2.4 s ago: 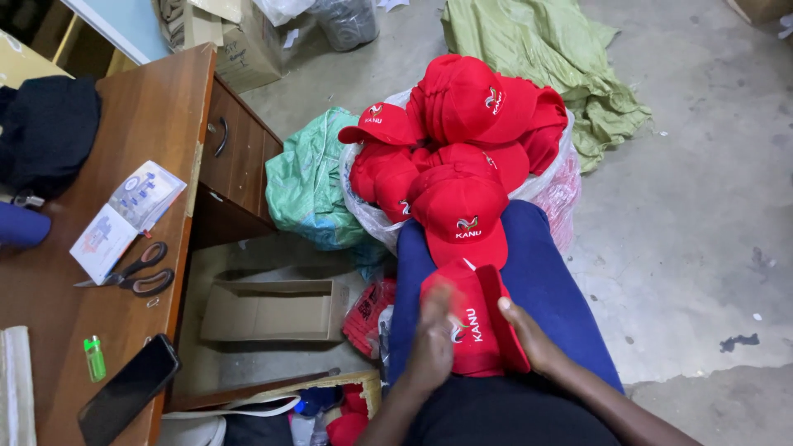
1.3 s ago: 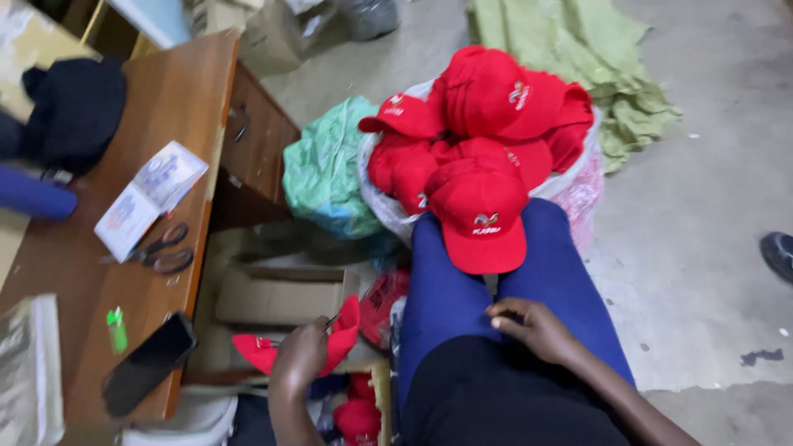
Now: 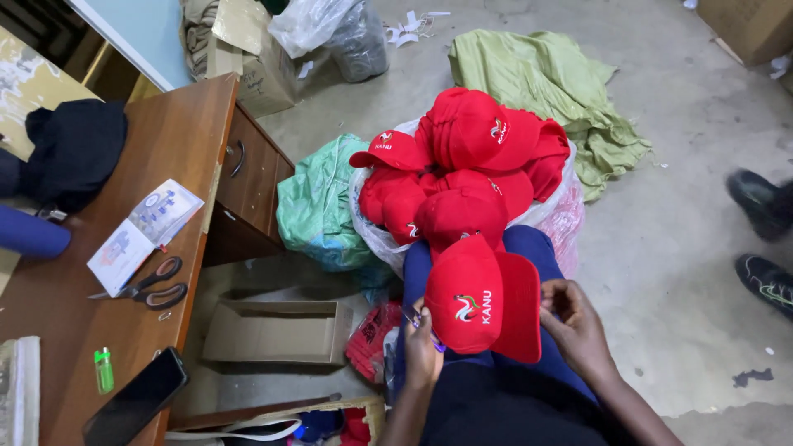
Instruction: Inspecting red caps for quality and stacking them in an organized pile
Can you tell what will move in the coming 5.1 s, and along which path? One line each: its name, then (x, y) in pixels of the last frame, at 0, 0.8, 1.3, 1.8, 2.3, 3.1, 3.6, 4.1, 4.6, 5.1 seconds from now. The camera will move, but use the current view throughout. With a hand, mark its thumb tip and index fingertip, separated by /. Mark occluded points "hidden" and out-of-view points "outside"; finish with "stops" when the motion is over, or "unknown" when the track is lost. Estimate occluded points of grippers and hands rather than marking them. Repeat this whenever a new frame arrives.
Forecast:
red KANU cap: (481, 299) (486, 322) stops
small thread snips: (425, 332) (417, 333) (471, 348) (472, 346) (473, 346) (473, 343) (475, 343) (475, 342) (478, 348) (480, 354)
left hand: (426, 308)/(431, 294) (416, 335)/(414, 315) (477, 354)/(475, 330) (476, 356)/(475, 328) (478, 353)/(474, 327) (473, 354)/(475, 330) (474, 354)/(475, 330) (473, 353)/(473, 329) (477, 358)/(477, 335) (481, 363)/(482, 339)
right hand: (536, 306)/(544, 294) (521, 319)/(493, 304) (515, 325)/(484, 317) (512, 327)/(485, 320) (510, 329)/(485, 317) (511, 330)/(486, 317) (508, 330)/(484, 316) (507, 333)/(483, 317) (509, 322)/(482, 312) (509, 319)/(480, 314)

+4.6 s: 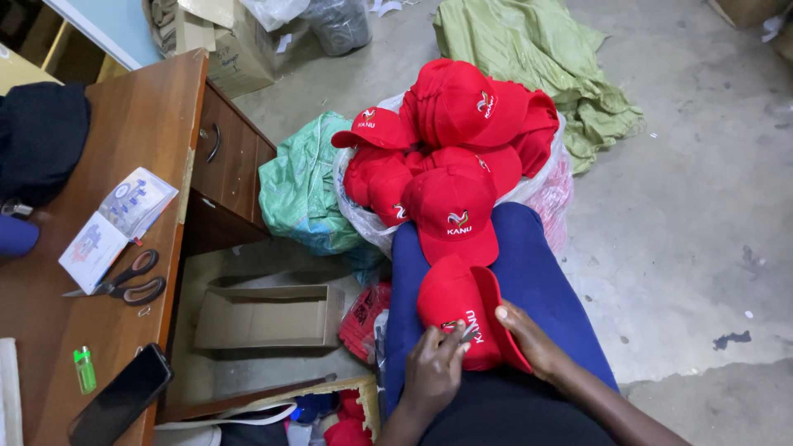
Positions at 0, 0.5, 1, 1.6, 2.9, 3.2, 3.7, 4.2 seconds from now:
small thread snips: (465, 334) (467, 341) (465, 340) (465, 340) (466, 337) (467, 336) (472, 350) (461, 344)
left hand: (464, 345)/(463, 322) (468, 350)/(469, 326) (465, 352)/(470, 327) (464, 352)/(467, 326) (465, 345)/(470, 326) (465, 346)/(473, 325) (473, 358)/(472, 336) (461, 354)/(467, 332)
right hand: (495, 308)/(468, 299) (494, 306)/(466, 301) (495, 304)/(467, 305) (495, 301)/(466, 311) (497, 300)/(463, 305) (497, 296)/(463, 307) (501, 295)/(472, 292) (501, 290)/(463, 294)

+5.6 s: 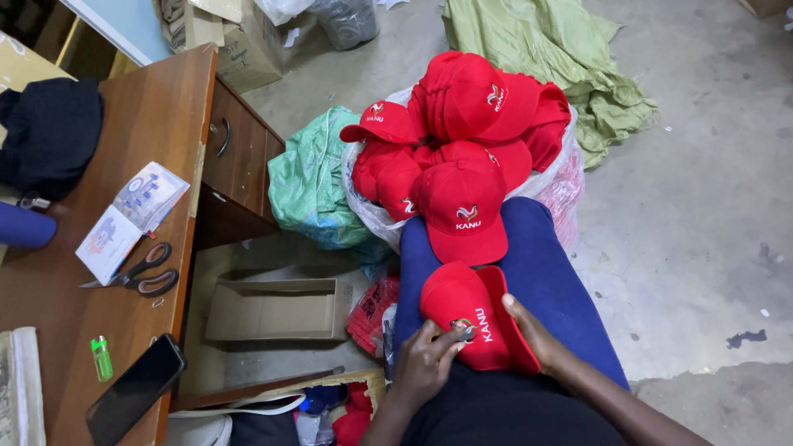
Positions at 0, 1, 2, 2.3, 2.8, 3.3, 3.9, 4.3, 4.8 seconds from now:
small thread snips: (458, 336) (436, 339) (437, 334) (440, 330) (445, 329) (443, 330) (438, 335) (443, 330) (444, 328)
left hand: (459, 345)/(467, 323) (446, 345)/(446, 322) (448, 337)/(448, 317) stops
right hand: (503, 295)/(470, 293) (493, 312)/(465, 296) (506, 309)/(464, 307) (502, 309)/(462, 300) (504, 311)/(472, 297) (507, 316)/(472, 293) (507, 311)/(464, 302) (510, 314)/(461, 307) (511, 307)/(464, 306)

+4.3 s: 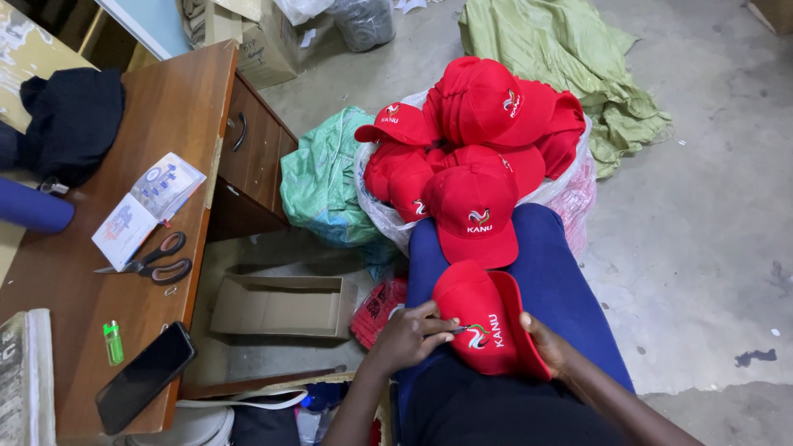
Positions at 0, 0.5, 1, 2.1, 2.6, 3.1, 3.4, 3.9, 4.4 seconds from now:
red KANU cap: (488, 318) (488, 320) (490, 316) (361, 413) hidden hidden hidden hidden hidden
red KANU cap: (475, 214) (475, 214) (475, 214) (475, 214) (477, 246) (499, 330) (498, 308) (502, 318) (494, 317)
small thread snips: (454, 330) (454, 328) (452, 359) hidden hidden hidden hidden hidden hidden
left hand: (452, 337)/(458, 324) (454, 335)/(460, 320) (479, 368)/(492, 361) (349, 345)/(359, 350) (413, 278)/(421, 265) (434, 289)/(437, 276) (428, 294)/(437, 277) (442, 299)/(451, 286) (434, 307)/(434, 293)
right hand: (523, 317)/(472, 308) (523, 309)/(474, 308) (522, 305)/(480, 303) (489, 289)/(480, 257) (518, 281)/(504, 267) (559, 303)/(545, 261) (558, 272)/(526, 253) (556, 292)/(515, 290) (549, 310)/(518, 290)

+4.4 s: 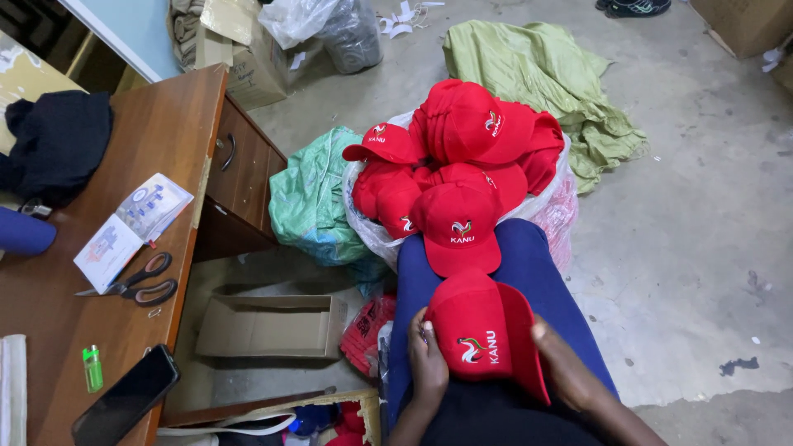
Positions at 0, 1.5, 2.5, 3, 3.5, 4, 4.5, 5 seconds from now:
red KANU cap: (483, 332) (479, 353) (487, 336) (482, 335) stops
left hand: (424, 324)/(424, 310) (404, 316)/(412, 315) (402, 330)/(398, 308) (449, 364)/(448, 335) (445, 367)/(448, 335) (447, 360)/(451, 337) (446, 360)/(449, 335) (458, 368)/(461, 348)
right hand: (536, 323)/(506, 304) (532, 345)/(507, 332) (526, 335)/(487, 317) (523, 334)/(473, 326) (520, 334)/(476, 322) (515, 332)/(473, 320) (514, 338)/(480, 315) (509, 318)/(477, 324)

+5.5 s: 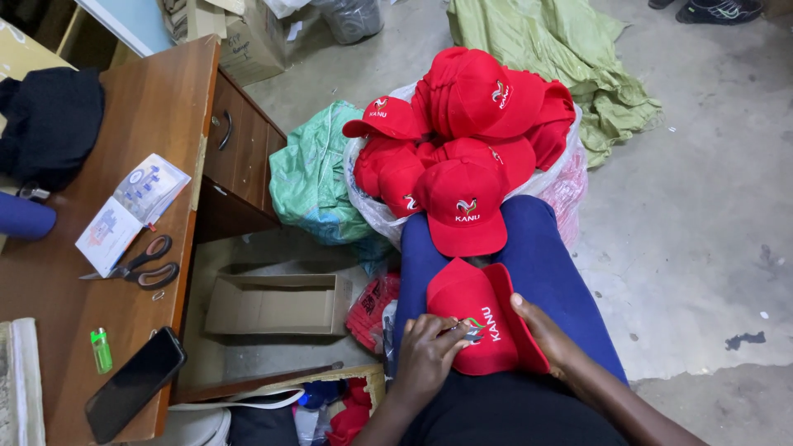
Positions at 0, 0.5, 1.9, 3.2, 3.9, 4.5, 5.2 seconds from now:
small thread snips: (465, 333) (466, 333) (470, 331) (469, 331) (470, 334) (469, 332) (481, 340)
right hand: (512, 294)/(477, 306) (513, 290)/(482, 294) (510, 296)/(476, 309) (509, 306)/(491, 306) (511, 308)/(483, 310) (509, 318)/(482, 301) (509, 300)/(482, 304)

